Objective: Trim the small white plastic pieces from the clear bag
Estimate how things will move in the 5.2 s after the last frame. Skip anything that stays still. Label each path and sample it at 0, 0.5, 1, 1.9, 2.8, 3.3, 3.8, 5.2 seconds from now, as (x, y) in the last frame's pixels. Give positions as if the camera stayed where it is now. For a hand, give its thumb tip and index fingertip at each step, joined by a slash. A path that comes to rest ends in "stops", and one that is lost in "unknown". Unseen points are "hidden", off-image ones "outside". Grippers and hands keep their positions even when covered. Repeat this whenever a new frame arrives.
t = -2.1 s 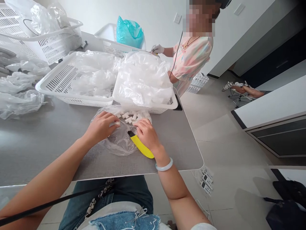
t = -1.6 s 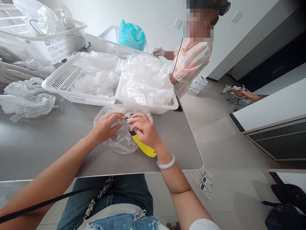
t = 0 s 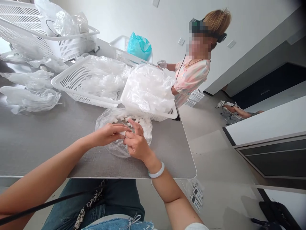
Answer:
yellow utility knife: (141, 149) (141, 149) (141, 149) (141, 149) (141, 149) (141, 149) (141, 149) (138, 133)
small white plastic fitting: (123, 133) (120, 127) (122, 125) (123, 121) (113, 111) (128, 126) stops
left hand: (126, 135)/(131, 134) (125, 131)/(128, 129) (129, 129)/(135, 129) (123, 118)/(124, 120) (122, 115)/(118, 111) (128, 128)/(128, 127) stops
right hand: (125, 140)/(123, 148) (136, 138)/(131, 147) (127, 137)/(125, 146) (128, 134)/(121, 139) (138, 126)/(132, 126) (135, 131)/(125, 128) (135, 133)/(133, 129) (134, 132)/(128, 129)

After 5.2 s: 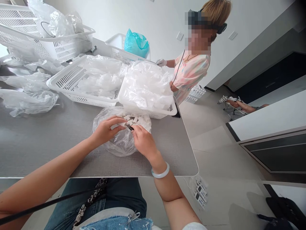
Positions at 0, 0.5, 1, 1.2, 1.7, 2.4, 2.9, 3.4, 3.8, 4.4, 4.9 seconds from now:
yellow utility knife: (136, 132) (137, 130) (145, 138) (145, 139) (148, 144) (148, 144) (148, 144) (148, 144) (148, 144) (145, 136) (138, 133)
left hand: (126, 126)/(127, 124) (127, 127)/(127, 125) (125, 122)/(125, 117) (124, 120)/(123, 118) (125, 125)/(123, 122) (125, 127)/(126, 124) (125, 127)/(125, 123) (128, 130)/(128, 127) (124, 124)/(124, 122) (127, 126)/(126, 122) (130, 130)/(133, 126)
right hand: (132, 131)/(127, 128) (131, 130)/(127, 129) (133, 135)/(131, 130) (132, 132)/(130, 130) (126, 136)/(117, 141) (128, 135)/(119, 139) (132, 132)/(123, 132) (127, 136)/(118, 140) (136, 125)/(130, 125) (138, 131)/(134, 128) (130, 129)/(131, 132)

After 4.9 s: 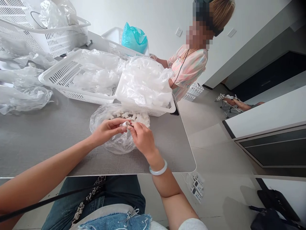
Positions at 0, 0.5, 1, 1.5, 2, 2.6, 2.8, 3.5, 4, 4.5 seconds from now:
left hand: (128, 128)/(131, 124) (127, 129)/(133, 123) (126, 129)/(131, 123) (126, 129)/(132, 124) (126, 130)/(130, 124) (125, 126)/(129, 119) (125, 127)/(127, 120) (123, 126)/(124, 125) (123, 125)/(126, 122) (123, 127)/(128, 121)
right hand: (129, 126)/(129, 130) (126, 128)/(133, 131) (126, 127)/(134, 134) (124, 129)/(133, 135) (125, 128)/(134, 135) stops

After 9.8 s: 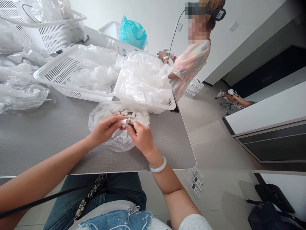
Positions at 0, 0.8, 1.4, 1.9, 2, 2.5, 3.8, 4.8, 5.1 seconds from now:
left hand: (125, 124)/(128, 121) (125, 122)/(127, 122) (124, 123)/(126, 125) (125, 125)/(129, 122) (125, 126)/(128, 121) (124, 123)/(127, 121) (122, 124)/(121, 127) (125, 126)/(127, 120) (124, 126)/(128, 119)

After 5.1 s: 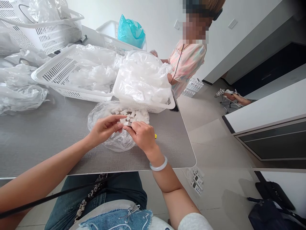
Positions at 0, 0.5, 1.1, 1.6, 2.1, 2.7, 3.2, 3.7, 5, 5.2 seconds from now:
right hand: (120, 128)/(132, 133) (118, 129)/(131, 133) (124, 125)/(132, 130) (125, 125)/(134, 131) (125, 125)/(133, 131) (126, 124)/(132, 130) (125, 126)/(133, 132) (123, 125)/(132, 132) stops

